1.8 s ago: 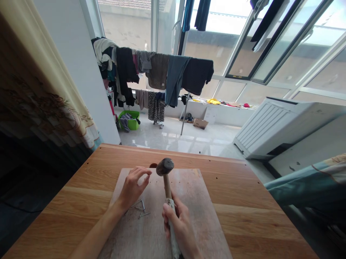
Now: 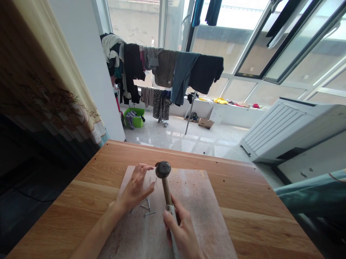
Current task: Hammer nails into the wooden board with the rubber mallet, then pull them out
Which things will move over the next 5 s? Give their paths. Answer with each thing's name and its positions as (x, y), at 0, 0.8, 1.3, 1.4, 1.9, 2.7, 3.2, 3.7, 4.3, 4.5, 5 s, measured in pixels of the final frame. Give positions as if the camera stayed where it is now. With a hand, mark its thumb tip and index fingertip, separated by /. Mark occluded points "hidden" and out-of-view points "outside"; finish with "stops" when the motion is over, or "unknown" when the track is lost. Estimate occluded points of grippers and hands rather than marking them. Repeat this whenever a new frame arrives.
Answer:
rubber mallet: (169, 200) (174, 198) (182, 197) (181, 197) (179, 199) (171, 203) (175, 202) (179, 200) (196, 199) (199, 199) (195, 200)
steel nail: hidden (153, 194) (162, 178) (162, 179) stops
left hand: (151, 181)/(154, 172) (148, 196)/(151, 198) (162, 176)/(165, 176) (162, 177)/(164, 177) (161, 179)/(167, 170) (160, 179)/(166, 163) (157, 176)/(157, 167) (148, 206)/(155, 204) (172, 180)/(177, 179) stops
right hand: (164, 209)/(162, 195) (169, 204)/(168, 191) (177, 200)/(173, 189) (176, 200)/(173, 189) (173, 203)/(172, 190) (165, 210)/(165, 198) (170, 206)/(169, 194) (174, 203)/(174, 190) (190, 196)/(186, 190) (193, 197)/(189, 195) (192, 202)/(187, 190)

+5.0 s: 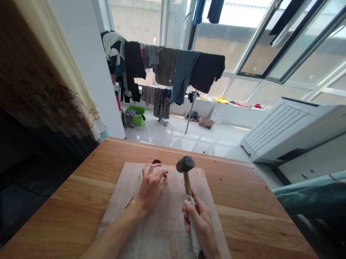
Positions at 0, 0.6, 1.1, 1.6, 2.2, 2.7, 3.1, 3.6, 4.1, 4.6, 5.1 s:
rubber mallet: (189, 196) (179, 200) (179, 200) (186, 199) (187, 198) (190, 197) (189, 196) (191, 198) (186, 201) (183, 202) (191, 200)
steel nail: hidden hidden hidden hidden hidden (174, 183) (175, 177) stops
left hand: (165, 177)/(170, 175) (163, 178)/(168, 163) (164, 178)/(169, 163) (156, 188)/(157, 188) (148, 211)/(152, 214) (174, 184)/(175, 187) (174, 177)/(174, 182) (173, 177)/(178, 172) (172, 177)/(177, 170) (171, 178)/(177, 168) (143, 193)/(148, 193)
right hand: (185, 198)/(182, 187) (176, 207)/(174, 194) (177, 206)/(174, 193) (182, 203)/(180, 189) (183, 201)/(181, 188) (186, 199)/(182, 188) (186, 199)/(182, 188) (186, 199)/(183, 189) (181, 205)/(179, 195) (179, 208)/(179, 196) (186, 202)/(184, 193)

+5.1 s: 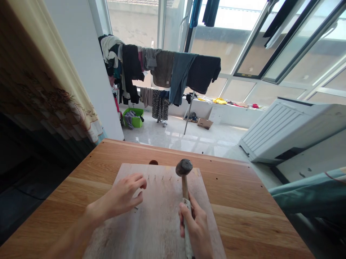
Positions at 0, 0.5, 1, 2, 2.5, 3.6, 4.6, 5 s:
rubber mallet: (186, 199) (192, 199) (196, 200) (195, 199) (197, 201) (193, 202) (198, 202) (197, 203)
steel nail: hidden (146, 207) (177, 178) stops
left hand: (139, 193)/(144, 193) (135, 207)/(139, 211) (177, 178)/(182, 177) (179, 178)/(182, 177) (178, 178)/(182, 175) (175, 179)/(182, 168) (159, 175)/(162, 173) (125, 202)/(123, 207)
right hand: (181, 201)/(180, 192) (185, 196)/(184, 193) (190, 193)/(189, 196) (189, 193)/(187, 191) (192, 199)/(188, 193) (188, 208)/(185, 198) (193, 203)/(192, 193) (192, 204)/(192, 192)

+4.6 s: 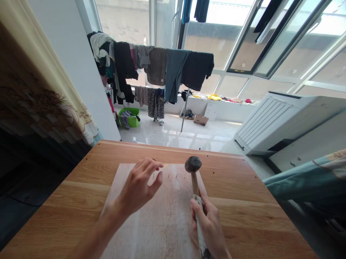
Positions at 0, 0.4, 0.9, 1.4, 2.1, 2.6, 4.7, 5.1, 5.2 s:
rubber mallet: (196, 196) (195, 197) (198, 198) (203, 197) (204, 198) (201, 201) (184, 218) (197, 215) (214, 218)
wooden board: (156, 208) (156, 208) (156, 208) (156, 208) (156, 208) (156, 208) (152, 211) (166, 210) (181, 212)
steel nail: (123, 205) (123, 205) (159, 193) (186, 175) (185, 176) (185, 176) (189, 174) stops
left hand: (157, 173)/(160, 171) (124, 203)/(122, 207) (156, 195)/(160, 197) (182, 174)/(189, 175) (184, 174)/(189, 170) (185, 175)/(191, 166) unknown
right hand: (191, 198)/(190, 188) (191, 199)/(190, 187) (192, 196)/(190, 188) (197, 192)/(195, 187) (199, 192)/(195, 192) (198, 202)/(195, 189) (206, 234)/(205, 225) (229, 243)/(228, 228) (246, 245)/(243, 229)

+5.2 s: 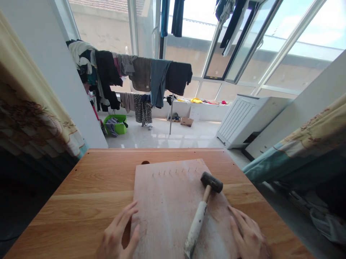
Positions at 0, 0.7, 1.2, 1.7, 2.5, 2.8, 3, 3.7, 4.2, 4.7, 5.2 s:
rubber mallet: (204, 202) (247, 198) (220, 200) (185, 200) stops
wooden board: (177, 204) (222, 202) (193, 201) (161, 204) (158, 201) stops
steel nail: (152, 175) (152, 175) (152, 175) (152, 175) (152, 175) (152, 175) (149, 174) (137, 172) hidden hidden hidden
steel nail: (159, 174) (159, 174) (159, 174) (159, 174) (159, 174) (159, 174) (159, 174) (159, 174) (142, 170) hidden hidden
steel nail: (164, 173) (164, 173) (164, 173) (164, 173) (164, 173) (164, 173) (164, 173) (164, 173) (164, 173) (164, 173) (148, 169)
steel nail: (176, 172) (176, 172) (176, 172) (176, 172) (176, 172) (176, 172) (176, 172) (176, 172) (176, 172) (176, 172) (160, 169)
steel nail: (182, 171) (182, 171) (182, 171) (182, 171) (182, 171) (182, 171) (182, 171) (182, 171) (182, 171) (166, 167) hidden
steel nail: (188, 170) (188, 170) (188, 170) (188, 170) (188, 170) (188, 170) (188, 170) (175, 170) hidden hidden hidden
left hand: (137, 227)/(139, 212) (186, 226)/(194, 213) (157, 227)/(161, 216) (114, 220)/(114, 214) (143, 163)/(143, 160) (140, 167)/(141, 163) (136, 171)/(142, 165) (139, 168)/(141, 165) (143, 171)/(143, 175) unknown
right hand: (231, 219)/(228, 208) (278, 219)/(272, 213) (253, 221)/(250, 217) (215, 214)/(214, 210) (176, 156)/(174, 153) (175, 159)/(174, 156) (175, 159)/(174, 157) (173, 165)/(172, 163) (170, 166)/(170, 170) (168, 167)/(167, 171) (162, 167)/(162, 171)

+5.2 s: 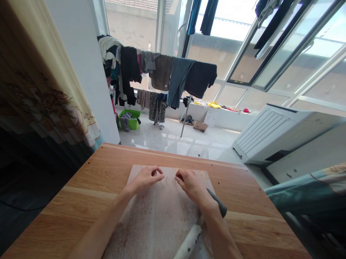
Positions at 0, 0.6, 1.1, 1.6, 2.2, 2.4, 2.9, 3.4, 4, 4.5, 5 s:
steel nail: (174, 180) (174, 179) (174, 179) (177, 175) (177, 175) (177, 175) (173, 168) hidden hidden hidden hidden
left hand: (164, 176)/(162, 177) (164, 164)/(157, 169) (167, 166)/(158, 172) (157, 169)/(156, 170) (169, 179)/(170, 175) (169, 177)/(170, 181) (165, 168)/(163, 171) (168, 169)/(166, 175) (153, 163)/(155, 161) (165, 170)/(169, 173) (183, 185)/(178, 199)
right hand: (176, 177)/(175, 181) (174, 177)/(173, 181) (176, 176)/(174, 180) (179, 173)/(178, 177) (179, 173)/(179, 177) (179, 173)/(178, 177) (178, 169)/(177, 172) (164, 183)/(157, 186) (169, 200)/(168, 203) (170, 173)/(172, 172) (182, 168)/(182, 164)

